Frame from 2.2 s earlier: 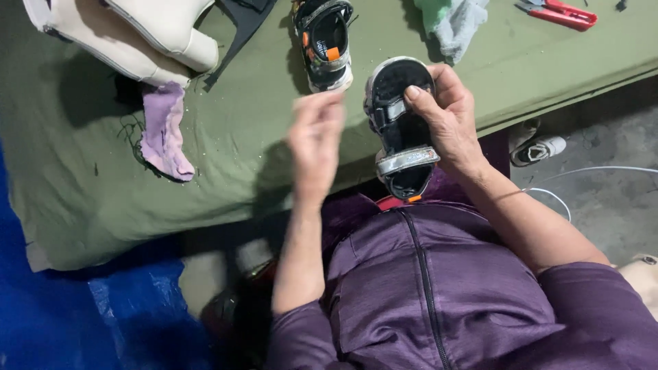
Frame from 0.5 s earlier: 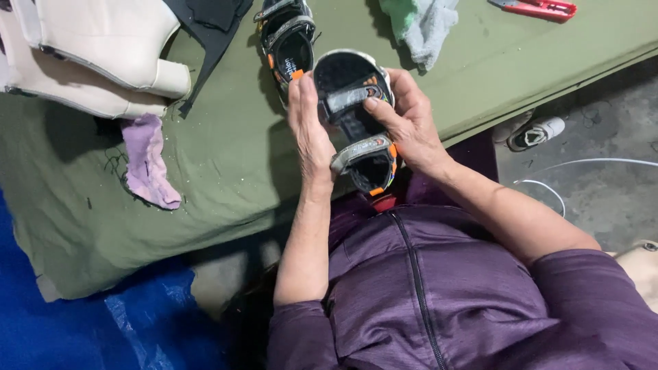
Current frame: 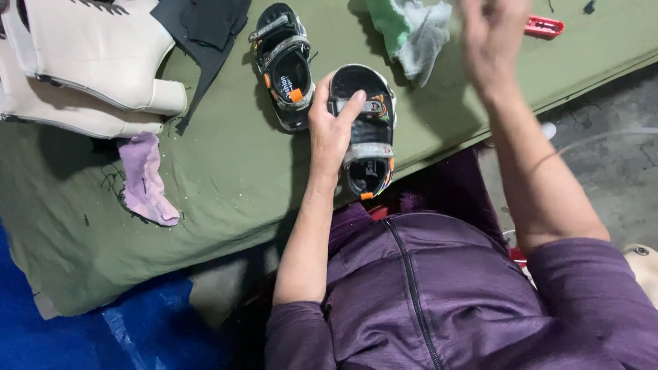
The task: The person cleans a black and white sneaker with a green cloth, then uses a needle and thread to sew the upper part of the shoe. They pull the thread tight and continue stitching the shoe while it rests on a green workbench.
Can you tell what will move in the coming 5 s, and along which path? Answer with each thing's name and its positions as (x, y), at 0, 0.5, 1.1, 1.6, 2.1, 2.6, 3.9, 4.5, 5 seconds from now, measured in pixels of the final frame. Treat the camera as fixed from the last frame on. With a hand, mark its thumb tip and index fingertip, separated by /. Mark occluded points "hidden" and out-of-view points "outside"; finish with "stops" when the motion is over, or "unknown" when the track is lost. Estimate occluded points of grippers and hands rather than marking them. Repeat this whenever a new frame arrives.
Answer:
black sandal with orange tabs: (365, 128) (358, 118) (354, 139) (356, 150) (358, 152) (359, 154) (372, 164) stops
awl with wooden handle: hidden hidden (408, 64) (368, 112) (370, 115) (370, 117) (394, 120) stops
left hand: (361, 93)/(346, 74) (354, 86)/(320, 73) (338, 100)/(318, 100) (335, 103)/(320, 112) (337, 106)/(323, 111) (336, 108)/(324, 113) (361, 111)/(345, 113) (355, 107)/(342, 116) (355, 109)/(342, 118)
right hand: outside/(473, 8) (507, 6)/(499, 4) (424, 87)/(407, 57) (381, 139)/(368, 107) (383, 135)/(369, 110) (384, 136)/(371, 113) (408, 137)/(394, 115) (400, 138)/(387, 115) (400, 139)/(388, 114)

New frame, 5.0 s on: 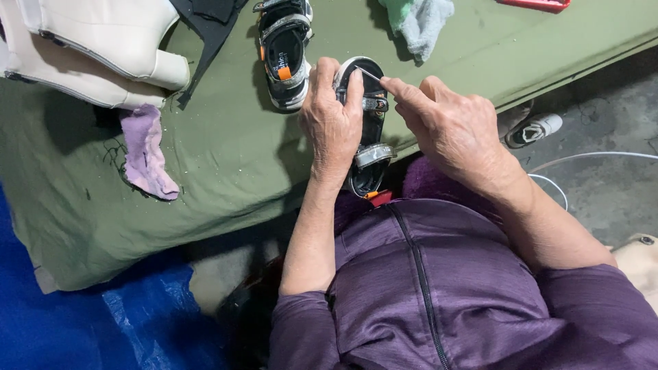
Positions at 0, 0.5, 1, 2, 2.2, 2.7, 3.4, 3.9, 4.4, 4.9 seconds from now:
awl with wooden handle: (390, 85) (391, 87) (387, 68) hidden hidden hidden hidden hidden hidden (384, 103)
left hand: (354, 71)/(341, 81) (356, 72)/(343, 81) (363, 69)/(347, 72) (356, 68)/(345, 74) (357, 70)/(343, 75) (354, 62)/(344, 74) (354, 65)/(348, 73) (350, 67)/(345, 69) (354, 69)/(351, 69) (356, 90)/(351, 88)
right hand: (399, 106)/(388, 79) (403, 105)/(389, 81) (397, 65)/(411, 86) (384, 47)/(385, 61) (390, 37)/(385, 55) (379, 66)/(402, 70) (382, 72)/(386, 74) (373, 72)/(367, 71) (389, 77)/(374, 62) (390, 98)/(366, 93)

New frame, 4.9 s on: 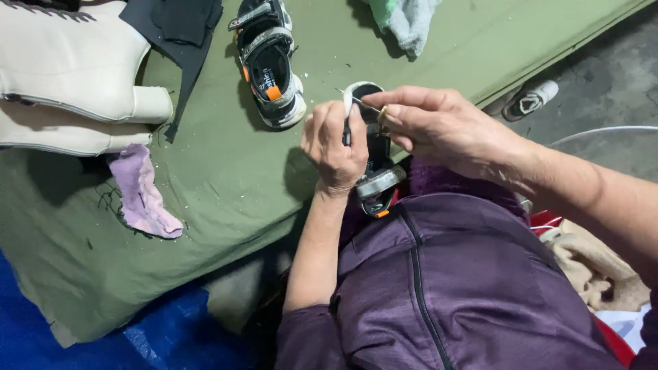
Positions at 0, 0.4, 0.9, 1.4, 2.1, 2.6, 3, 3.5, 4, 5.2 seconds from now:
black sandal with orange tabs: (374, 152) (380, 144) (382, 139) (380, 137) (384, 135) (386, 135) (383, 135) (376, 132) stops
awl with wooden handle: (382, 115) (386, 99) (382, 100) (386, 96) (393, 91) (389, 99) (395, 94) (405, 88) (383, 88) hidden
left hand: (351, 106)/(346, 104) (358, 89)/(349, 98) (353, 91)/(347, 100) (354, 86)/(346, 99) (353, 85)/(345, 94) (356, 87)/(347, 97) (354, 87)/(347, 99) (346, 87)/(339, 89) (349, 81)/(339, 89) (347, 82)/(343, 87)
right hand: (389, 111)/(362, 106) (380, 110)/(373, 82) (386, 98)/(366, 91) (393, 111)/(380, 87) (396, 104)/(372, 78) (390, 100)/(375, 96) (398, 110)/(374, 80) (416, 110)/(401, 79) (400, 110)/(381, 83) (380, 70)/(396, 75)

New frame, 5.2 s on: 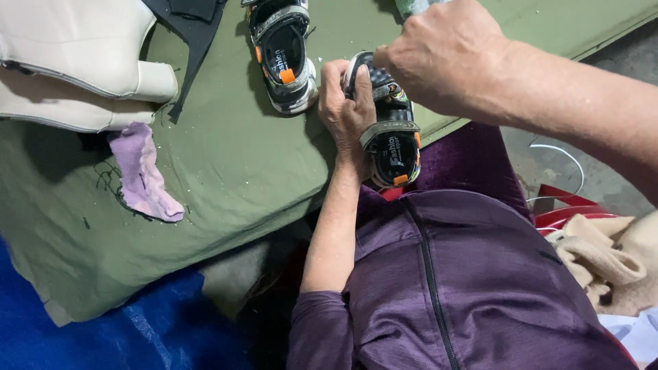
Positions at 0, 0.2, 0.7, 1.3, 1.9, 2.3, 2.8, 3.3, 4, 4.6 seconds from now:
black sandal with orange tabs: (387, 119) (386, 116) (388, 118) (403, 129) (424, 149) (398, 133) (395, 130) (398, 133) (418, 148) (419, 145)
awl with wooden handle: hidden hidden hidden (439, 92) (456, 110) hidden hidden hidden (456, 103) (449, 100)
left hand: (360, 68)/(355, 74) (358, 65)/(355, 71) (357, 66)/(356, 73) (392, 94)/(372, 93) (424, 100)/(413, 97) (375, 83)/(366, 83) (368, 77)/(365, 71) (370, 76)/(368, 75) (401, 104)/(403, 105) (402, 99)/(399, 101)
right hand: (395, 57)/(410, 63) (396, 47)/(413, 54) (391, 41)/(391, 55) (450, 113)/(428, 88) (472, 130)/(460, 106) (420, 91)/(409, 73) (405, 63)/(398, 74) (414, 111)/(391, 69) (494, 99)/(430, 99) (467, 107)/(426, 92)

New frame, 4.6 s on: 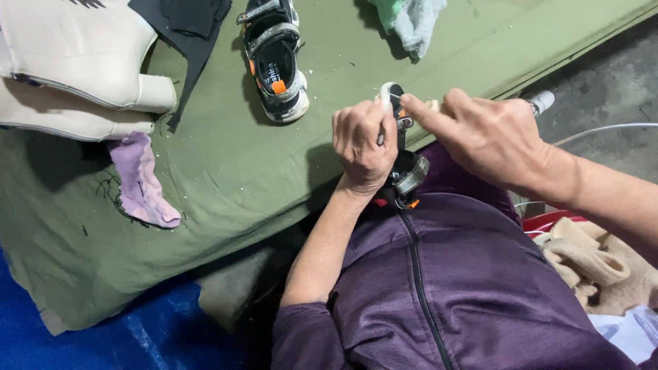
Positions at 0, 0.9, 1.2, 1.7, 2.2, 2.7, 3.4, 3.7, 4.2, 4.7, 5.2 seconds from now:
black sandal with orange tabs: (402, 148) (403, 144) (351, 136) (351, 132) (345, 97) (346, 94) (354, 114) (345, 125) (372, 66) stops
awl with wooden handle: (430, 106) (421, 106) (445, 131) (400, 117) (403, 66) (405, 66) (411, 79) (418, 80) outside outside outside
left hand: (385, 105)/(382, 107) (383, 94)/(379, 99) (315, 95)/(303, 101) (305, 103)/(288, 86) (287, 88)/(280, 74) (299, 88)/(283, 74) (303, 115)/(291, 99) (294, 85)/(294, 78) outside (368, 44)/(348, 18) (360, 46)/(348, 23)
right hand: (447, 112)/(408, 98) (436, 128)/(417, 102) (458, 136)/(433, 118) (402, 129)/(393, 104) (398, 77)/(395, 46) (400, 78)/(398, 47) (409, 88)/(404, 62) (421, 90)/(409, 65) outside outside outside

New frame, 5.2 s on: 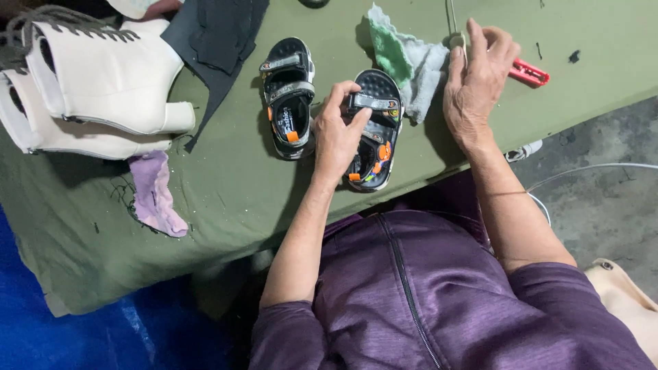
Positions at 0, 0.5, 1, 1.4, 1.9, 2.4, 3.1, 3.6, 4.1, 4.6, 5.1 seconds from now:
black sandal with orange tabs: (374, 129) (372, 130) (370, 147) stops
awl with wooden handle: (458, 41) hidden hidden hidden hidden hidden hidden hidden hidden (453, 82) (453, 82)
black thread: hidden hidden (393, 49) (379, 79) (375, 75) (387, 98) (402, 127) (404, 124) (383, 110) (364, 108) (368, 105)
left hand: (366, 111)/(358, 92) (362, 110)/(355, 85) (401, 76)/(363, 13) (357, 108)/(358, 100) (321, 121)/(321, 118) (273, 119)/(273, 128) (391, 133)/(398, 139) (398, 143)/(402, 139) (364, 134)/(368, 136) (359, 111)/(364, 118) (354, 112)/(357, 113)

